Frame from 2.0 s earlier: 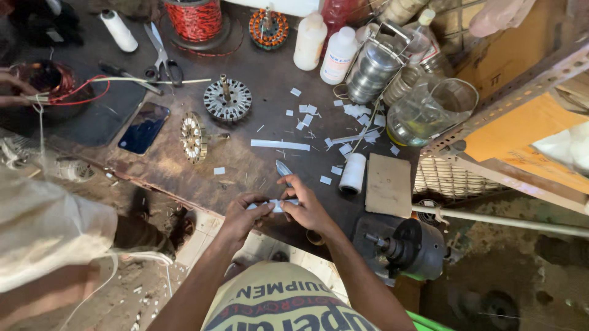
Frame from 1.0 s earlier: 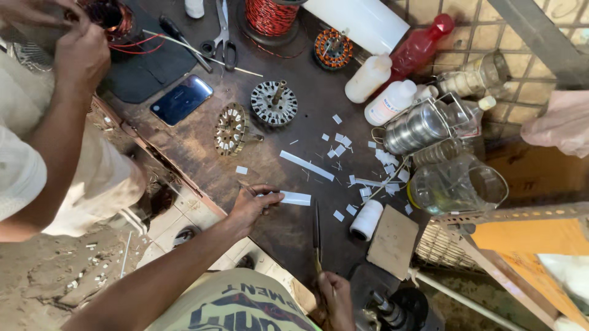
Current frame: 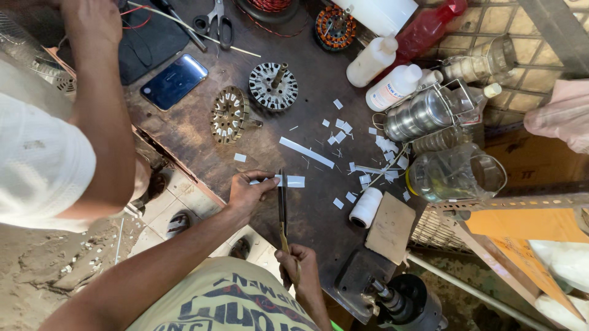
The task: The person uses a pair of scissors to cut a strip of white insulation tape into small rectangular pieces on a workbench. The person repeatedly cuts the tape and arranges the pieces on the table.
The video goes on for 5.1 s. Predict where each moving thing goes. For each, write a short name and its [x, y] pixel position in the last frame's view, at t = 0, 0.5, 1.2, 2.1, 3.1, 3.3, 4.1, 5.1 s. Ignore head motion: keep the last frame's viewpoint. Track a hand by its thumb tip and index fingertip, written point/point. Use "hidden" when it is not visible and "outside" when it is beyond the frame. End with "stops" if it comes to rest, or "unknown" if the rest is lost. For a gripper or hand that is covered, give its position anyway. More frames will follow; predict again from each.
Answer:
large brass-handled scissors: [283, 234] [302, 235] [331, 214] [333, 213] [294, 230] [291, 229] [322, 223] [331, 210]
short white insulation tape strip: [287, 181] [282, 181] [257, 179] [287, 199] [292, 181] [288, 180] [274, 181] [278, 208]
left hand: [276, 181]/[276, 177] [271, 181]/[270, 177] [261, 178]/[261, 174] [280, 198]/[280, 194] [286, 180]/[286, 177] [284, 180]/[284, 177] [275, 179]/[275, 176] [280, 208]/[282, 202]
right hand: [277, 250]/[281, 264] [293, 248]/[297, 258] [260, 240]/[267, 225] [320, 228]/[332, 213] [301, 246]/[291, 267] [295, 242]/[288, 262] [309, 247]/[316, 250] [296, 217]/[307, 200]

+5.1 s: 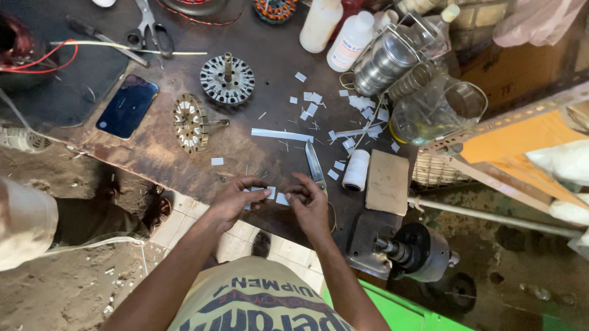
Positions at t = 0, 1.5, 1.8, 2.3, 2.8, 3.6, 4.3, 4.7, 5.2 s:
large brass-handled scissors: [318, 179] [289, 215] [285, 211] [282, 215] [326, 193] [320, 210] [320, 210] [320, 192] [321, 189]
short white insulation tape strip: [267, 193] [271, 168] [271, 170] [265, 177] [249, 186] [267, 187] [263, 190] [261, 179] [266, 175]
left hand: [268, 192]/[269, 186] [270, 170]/[269, 164] [269, 172]/[268, 167] [265, 177]/[265, 173] [254, 171]/[258, 164] [270, 186]/[271, 179] [270, 191]/[270, 183] [263, 181]/[262, 174] [267, 175]/[266, 170]
right hand: [287, 196]/[292, 177] [304, 229]/[294, 246] [293, 225]/[289, 242] [277, 237]/[287, 247] [317, 220]/[330, 220] [304, 168]/[307, 157] [280, 192]/[280, 181] [321, 228]/[324, 209] [324, 223]/[331, 210]

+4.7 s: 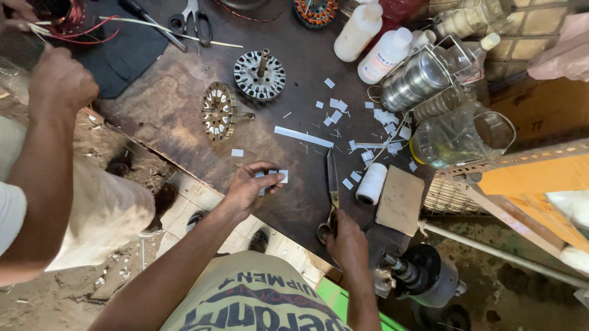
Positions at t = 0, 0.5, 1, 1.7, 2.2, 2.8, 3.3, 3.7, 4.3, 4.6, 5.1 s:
short white insulation tape strip: [279, 176] [284, 172] [284, 171] [284, 172] [284, 172] [265, 181] [261, 188] [264, 193] [266, 196] [262, 197] [265, 192]
small white tape rectangle: hidden hidden hidden hidden hidden hidden hidden hidden [281, 188] [287, 189] [294, 196]
left hand: [280, 177]/[280, 170] [285, 173]/[284, 168] [285, 171]/[284, 166] [285, 171]/[283, 168] [284, 172]/[283, 168] [272, 169]/[276, 163] [266, 168]/[265, 179] [266, 175]/[271, 184] [269, 176]/[275, 182] [272, 177]/[273, 185] [271, 173]/[280, 176]
right hand: [329, 233]/[335, 215] [332, 229]/[341, 217] [331, 226]/[341, 218] [331, 226]/[341, 218] [331, 226]/[341, 217] [326, 226]/[338, 219] [304, 209]/[314, 199] [271, 204]/[276, 189] [283, 192]/[285, 189] [289, 190]/[291, 188] [296, 195]/[298, 194]

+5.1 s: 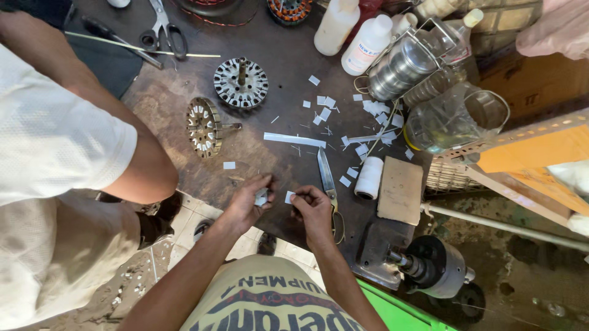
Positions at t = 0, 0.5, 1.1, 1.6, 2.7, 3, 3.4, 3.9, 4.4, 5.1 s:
short white insulation tape strip: [261, 198] [318, 206] hidden hidden [387, 223] stops
small white tape rectangle: [290, 198] [291, 239] [349, 280] [345, 276] [299, 215] [252, 211] [242, 219] [254, 221] [257, 197] [280, 194]
small white tape rectangle: hidden hidden hidden hidden [331, 105] [331, 105] [326, 104] [321, 103] [283, 157] [281, 197]
left hand: [265, 177]/[274, 179] [326, 194]/[333, 198] [389, 220]/[387, 218] [386, 239]/[391, 231] [291, 214]/[295, 208] [249, 212]/[252, 203] [240, 216]/[243, 213] [251, 218]/[254, 216] [253, 196]/[258, 192] [276, 195]/[278, 188]
right hand: [292, 197]/[294, 195] [297, 242]/[301, 237] [353, 282]/[357, 278] [350, 278]/[354, 274] [302, 219]/[304, 214] [304, 161]/[303, 159] [334, 110]/[335, 96] [318, 104]/[316, 93] [287, 159]/[290, 150] [323, 224]/[327, 206]

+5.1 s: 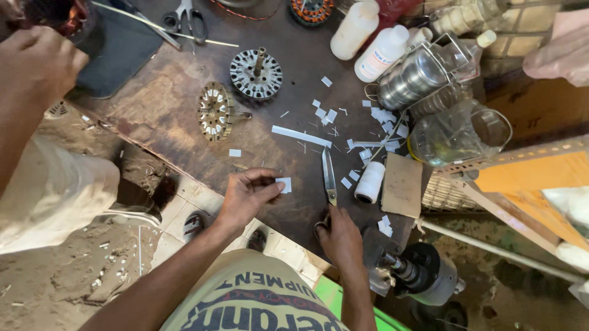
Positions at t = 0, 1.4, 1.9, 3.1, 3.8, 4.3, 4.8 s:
large brass-handled scissors: [331, 195] [284, 206] [279, 208] [301, 153] [299, 205] [291, 203] [288, 202]
small white tape rectangle: [283, 185] [270, 162] [265, 165] [286, 208] [273, 152] [280, 145] [276, 147]
small white tape rectangle: [285, 188] [272, 162] [267, 166] [286, 212] [275, 154] [281, 147] [278, 148]
left hand: [280, 186]/[282, 179] [268, 161]/[270, 154] [264, 165]/[264, 160] [280, 208]/[283, 199] [266, 157]/[267, 146] [273, 150]/[274, 137] [270, 152]/[272, 137]
right hand: [322, 221]/[328, 204] [301, 236]/[289, 244] [279, 239]/[284, 245] [288, 202]/[291, 190] [318, 244]/[293, 242] [312, 249]/[288, 241] [305, 245]/[286, 240]

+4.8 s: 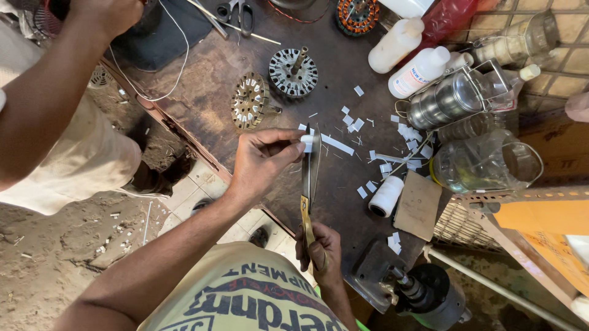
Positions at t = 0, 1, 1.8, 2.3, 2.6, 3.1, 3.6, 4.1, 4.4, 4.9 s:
large brass-handled scissors: [306, 200] [363, 154] [398, 150] [399, 152] [396, 151] [322, 205] [322, 208] [314, 203] [310, 220] [294, 207]
small white tape rectangle: [306, 143] [312, 173] [326, 179] [328, 182] [326, 178] [328, 144] [330, 145] [317, 146] [321, 193] hidden
small white tape rectangle: [308, 144] [313, 175] [328, 180] [330, 182] [328, 179] [331, 145] [332, 146] [317, 147] [321, 194] hidden
left hand: [300, 147]/[303, 133] [305, 174]/[312, 166] [312, 186]/[315, 175] [315, 188]/[318, 176] [313, 182]/[316, 173] [315, 147]/[316, 141] [317, 147]/[321, 142] [304, 148]/[308, 141] [317, 190]/[322, 182] [393, 238]/[397, 234]
right hand: [316, 245]/[297, 237] [321, 197]/[330, 183] [337, 180]/[350, 171] [340, 183]/[352, 172] [341, 185]/[348, 177] [335, 263]/[309, 237] [330, 261]/[309, 241] [305, 235]/[306, 241] [298, 236]/[306, 240] [293, 239]/[301, 235]

